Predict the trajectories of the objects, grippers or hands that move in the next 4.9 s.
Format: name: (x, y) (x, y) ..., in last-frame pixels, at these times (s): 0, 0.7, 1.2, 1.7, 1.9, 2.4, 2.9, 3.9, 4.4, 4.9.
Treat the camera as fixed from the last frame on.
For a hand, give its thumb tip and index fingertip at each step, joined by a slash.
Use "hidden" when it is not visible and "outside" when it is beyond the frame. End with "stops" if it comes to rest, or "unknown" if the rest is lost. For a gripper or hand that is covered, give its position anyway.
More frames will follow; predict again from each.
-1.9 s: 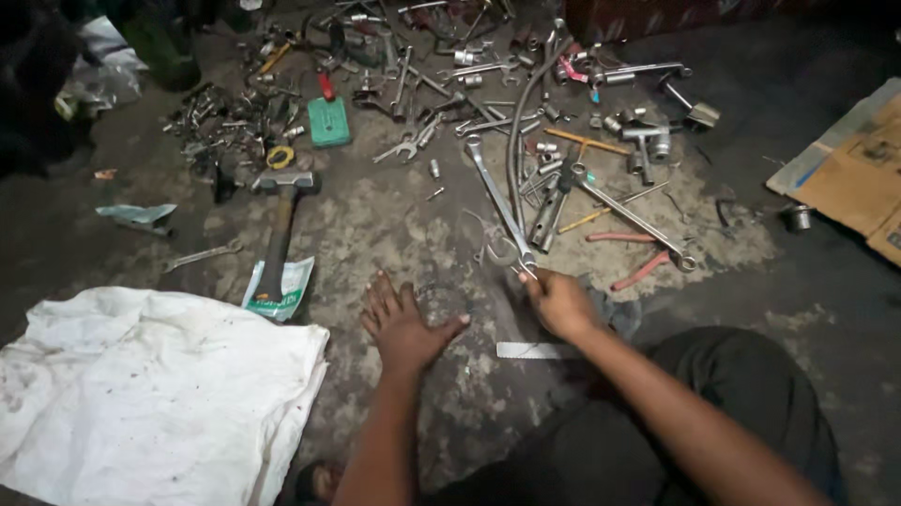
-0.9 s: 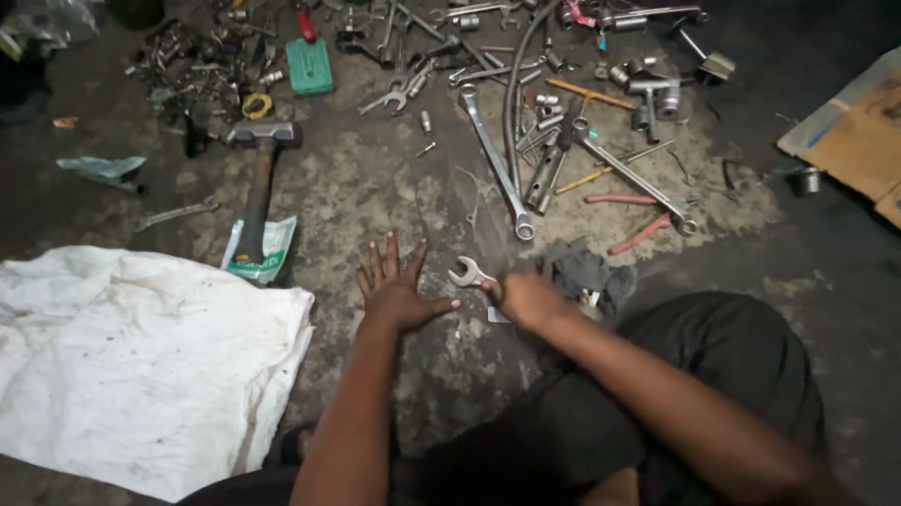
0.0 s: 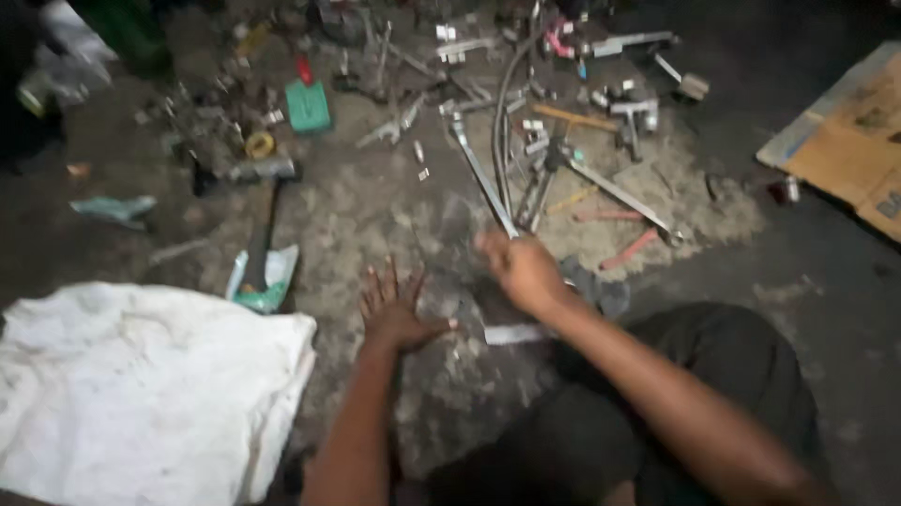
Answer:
silver open-end wrench: (486, 245) (476, 247) (490, 240) (475, 293) (489, 255) (473, 294) (480, 272) (477, 272) (471, 275) (490, 226)
left hand: (453, 328)/(419, 264) (455, 319)/(421, 253) (454, 313)/(419, 247) (451, 323)/(417, 255) (449, 328)/(417, 261) (450, 325)/(416, 258) (452, 325)/(418, 258) (442, 306)/(412, 239) (442, 305)/(411, 240) (443, 313)/(411, 248)
right hand: (480, 250)/(484, 251) (476, 254)/(489, 258) (489, 242)/(494, 250) (479, 295)/(503, 303) (487, 261)/(497, 269) (478, 303)/(493, 304) (490, 282)/(504, 282) (484, 278)/(502, 287) (476, 269)/(493, 276) (485, 248)/(491, 256)

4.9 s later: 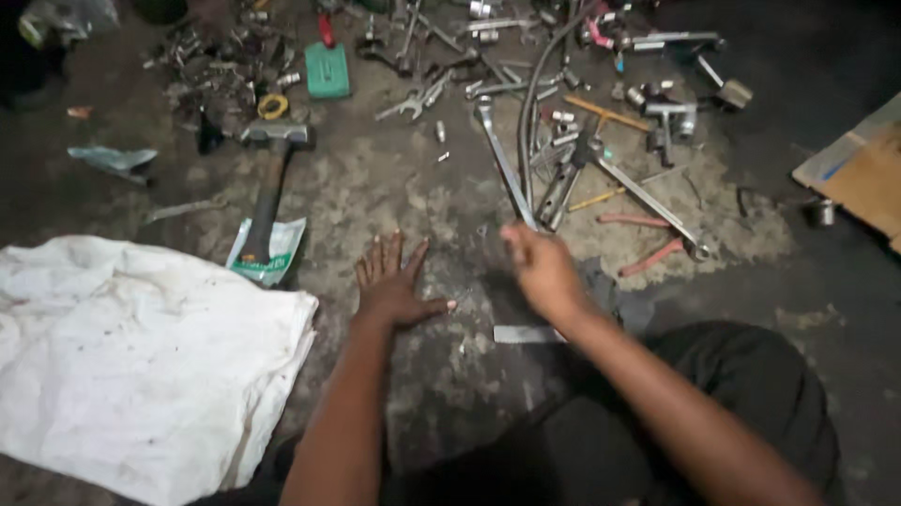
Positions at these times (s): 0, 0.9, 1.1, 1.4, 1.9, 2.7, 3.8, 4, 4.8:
silver open-end wrench: (512, 228) (488, 293) (509, 213) (496, 250) (490, 295) (521, 252) (495, 294) (520, 223) (523, 257)
right hand: (505, 250)/(509, 259) (491, 295)/(512, 309) (509, 250)/(509, 256) (493, 264)/(508, 270) (493, 283)/(515, 303) (538, 271)/(537, 262) (505, 286)/(514, 296) (519, 249)/(521, 259) (508, 278)/(510, 276)

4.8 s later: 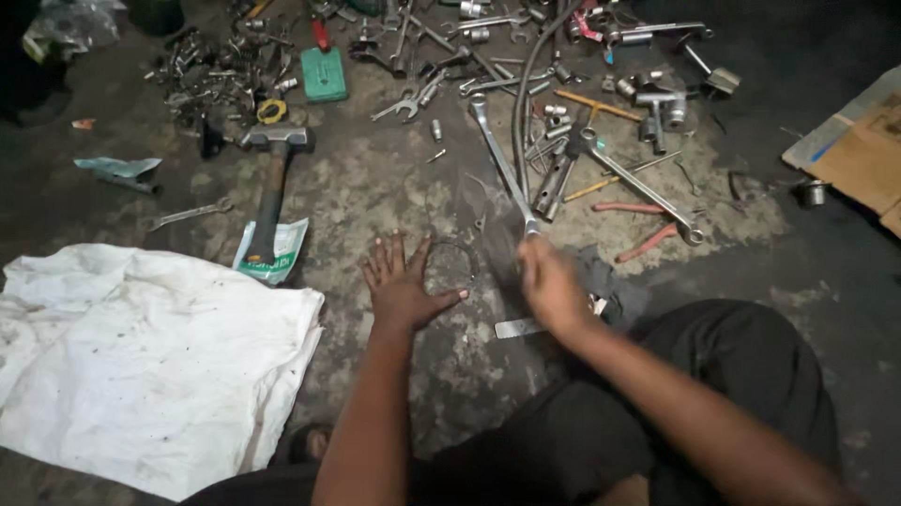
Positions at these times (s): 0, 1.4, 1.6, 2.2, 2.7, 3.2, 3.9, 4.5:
silver open-end wrench: (528, 242) (516, 270) (520, 248) (535, 216) (516, 219) (502, 267) (498, 269) (527, 221)
left hand: (464, 300)/(426, 237) (478, 290)/(436, 228) (478, 286)/(432, 226) (464, 290)/(425, 226) (465, 290)/(428, 229) (467, 281)/(428, 221) (463, 284)/(423, 224) (467, 300)/(432, 233)
right hand: (514, 262)/(516, 260) (509, 271)/(518, 279) (520, 240)/(529, 250) (539, 223)/(540, 218) (526, 233)/(527, 231) (511, 281)/(522, 282) (511, 267)/(520, 272) (540, 232)/(541, 228)

